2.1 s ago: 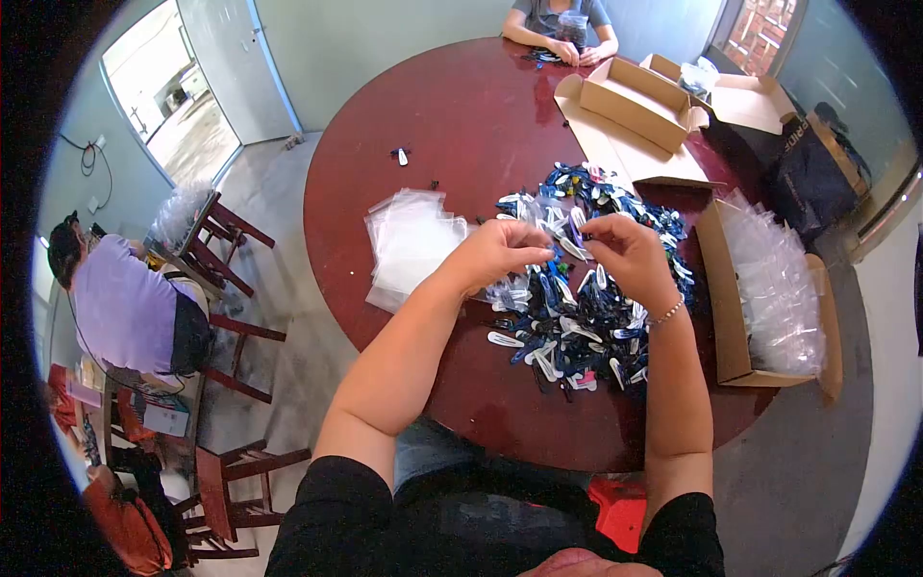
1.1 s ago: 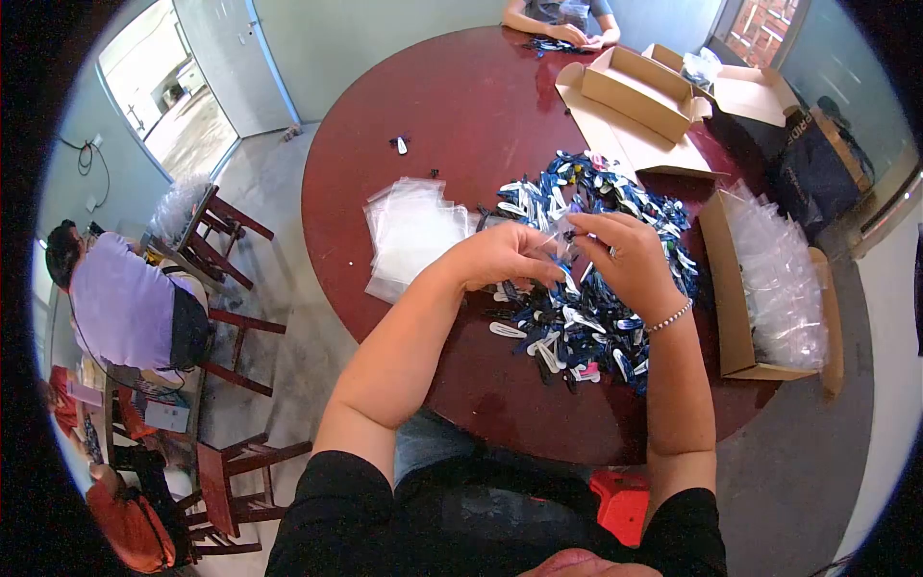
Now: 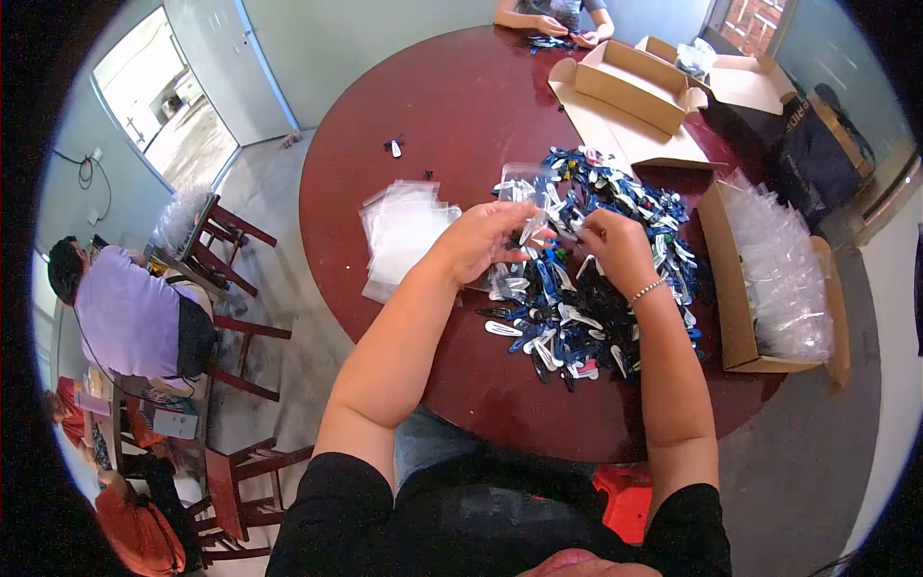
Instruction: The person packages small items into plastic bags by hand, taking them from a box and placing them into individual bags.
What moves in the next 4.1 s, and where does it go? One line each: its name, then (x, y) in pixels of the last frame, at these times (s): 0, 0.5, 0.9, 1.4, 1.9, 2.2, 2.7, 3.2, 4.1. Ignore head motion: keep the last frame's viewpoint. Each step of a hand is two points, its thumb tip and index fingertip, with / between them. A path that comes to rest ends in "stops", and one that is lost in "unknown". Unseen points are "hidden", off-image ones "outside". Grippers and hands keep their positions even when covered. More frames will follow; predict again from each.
clear plastic bag: (525, 202) (547, 222) (555, 243) (726, 229) (786, 325) (786, 319) (784, 324) hidden hidden
clear plastic bag: (507, 283) (507, 283) (507, 283) (507, 283) (507, 283) (507, 283) (507, 283) (538, 239) (569, 230)
left hand: (528, 204)/(543, 215) (554, 254)/(561, 245) (548, 267)/(567, 251) (551, 244)/(560, 236) (556, 252)/(563, 244) (554, 249)/(561, 243) (539, 223)/(547, 219) (511, 200)/(515, 199) (553, 230)/(553, 216)
right hand: (586, 232)/(590, 227) (578, 217)/(573, 202) (564, 241)/(562, 231) (746, 233)/(748, 230) (788, 353)/(790, 344) (796, 345)/(800, 339) (796, 343)/(805, 319) (533, 285)/(547, 232) (585, 236)/(572, 222)

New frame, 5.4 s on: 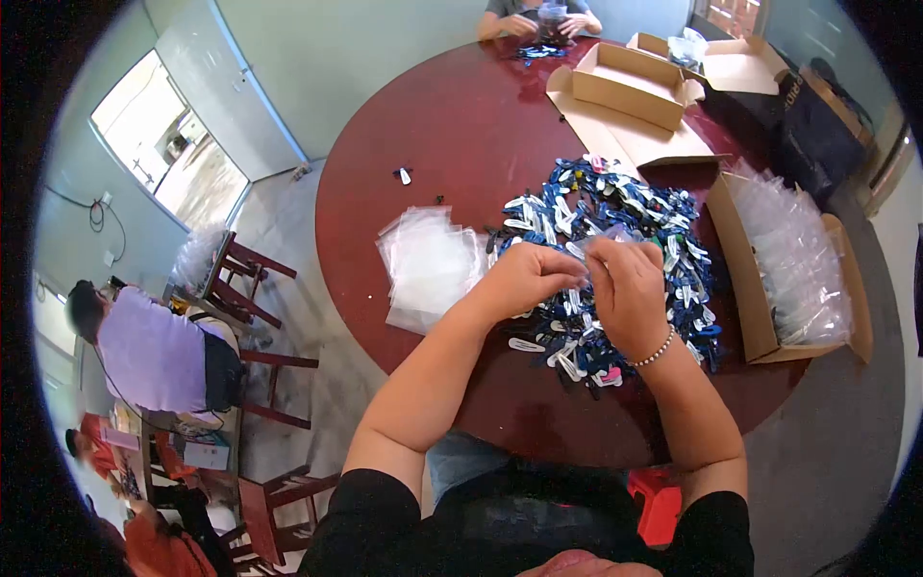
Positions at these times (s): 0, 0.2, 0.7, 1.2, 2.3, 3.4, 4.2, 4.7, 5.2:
clear plastic bag: (598, 251) (593, 245) (579, 269) (564, 242) (428, 169) (465, 179) (534, 214) (515, 191) (511, 191)
white snap hair clip: hidden hidden hidden hidden hidden (527, 219) (528, 200) (496, 195) (495, 196)
left hand: (575, 285)/(583, 276) (569, 275)/(577, 266) (555, 297)/(573, 258) (566, 276)/(568, 258) (444, 182)/(446, 180) (478, 193)/(478, 193) (540, 242)/(538, 231) (525, 224)/(526, 216) (522, 219)/(522, 215)
right hand: (592, 263)/(594, 255) (584, 272)/(583, 255) (565, 291)/(553, 278) (557, 225)/(551, 220) (510, 186)/(508, 185) (535, 222)/(537, 214) (545, 201)/(533, 189) (553, 179)/(551, 169) (581, 239)/(580, 232)

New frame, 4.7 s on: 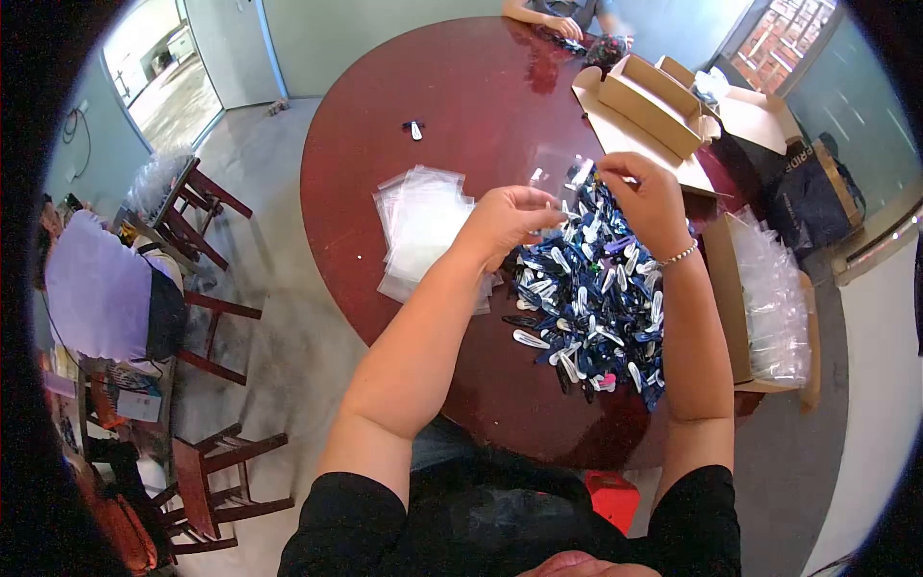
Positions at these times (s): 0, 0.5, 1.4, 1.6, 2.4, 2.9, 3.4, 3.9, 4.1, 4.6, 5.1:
clear plastic bag: (555, 180) (549, 179) (582, 217) (591, 215) (581, 212) (551, 180) (558, 189) (559, 192) (562, 195) (576, 207) (594, 219)
dark snap hair clip: hidden hidden hidden hidden hidden hidden hidden hidden hidden (619, 232) (613, 201)
left hand: (562, 217)/(560, 208) (559, 210)/(556, 207) (582, 239)/(584, 239) (581, 237)/(583, 238) (579, 233)/(580, 230) (555, 199)/(559, 201) (559, 208)/(562, 211) (561, 208)/(564, 212) (562, 211)/(565, 216) (572, 225)/(574, 227) (582, 246)/(583, 239)
right hand: (603, 180)/(602, 170) (596, 242)/(595, 235) (611, 202)/(613, 194) (628, 196)/(631, 192) (633, 210)/(631, 202) (624, 264)/(622, 252) (622, 259)/(622, 248) (625, 256)/(619, 251) (627, 255)/(624, 251) (626, 244)/(627, 235) (634, 218)/(634, 205)

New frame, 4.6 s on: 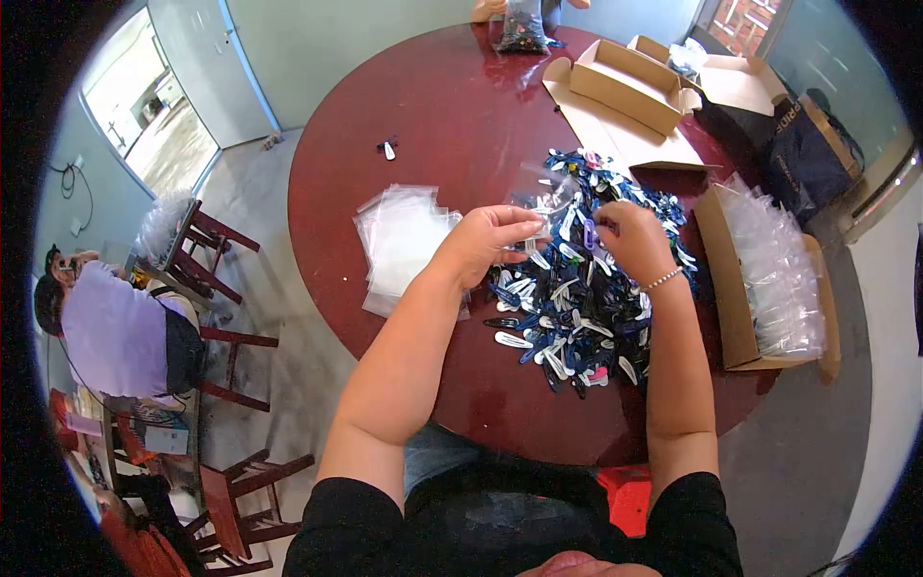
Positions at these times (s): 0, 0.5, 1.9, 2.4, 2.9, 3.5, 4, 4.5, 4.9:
clear plastic bag: (539, 202) (558, 211) (536, 201) (556, 221) (557, 200) (712, 221) (782, 318) hidden hidden
dark snap hair clip: (594, 221) (575, 189) (534, 229) (541, 234) (550, 239) hidden hidden hidden hidden
left hand: (537, 221)/(542, 222) (549, 240)/(553, 233) (532, 211)/(539, 217) (549, 237)/(554, 236) (528, 199)/(559, 224) (550, 223)/(557, 233) (557, 235)/(560, 240) (564, 237)/(558, 236) (580, 272)/(566, 266)
right hand: (603, 232)/(604, 222) (599, 204)/(598, 190) (601, 250)/(601, 243) (587, 210)/(589, 200) (579, 207)/(581, 202) (724, 232)/(719, 234) (790, 329)/(791, 330) (628, 296)/(630, 288) (459, 292)/(457, 255)

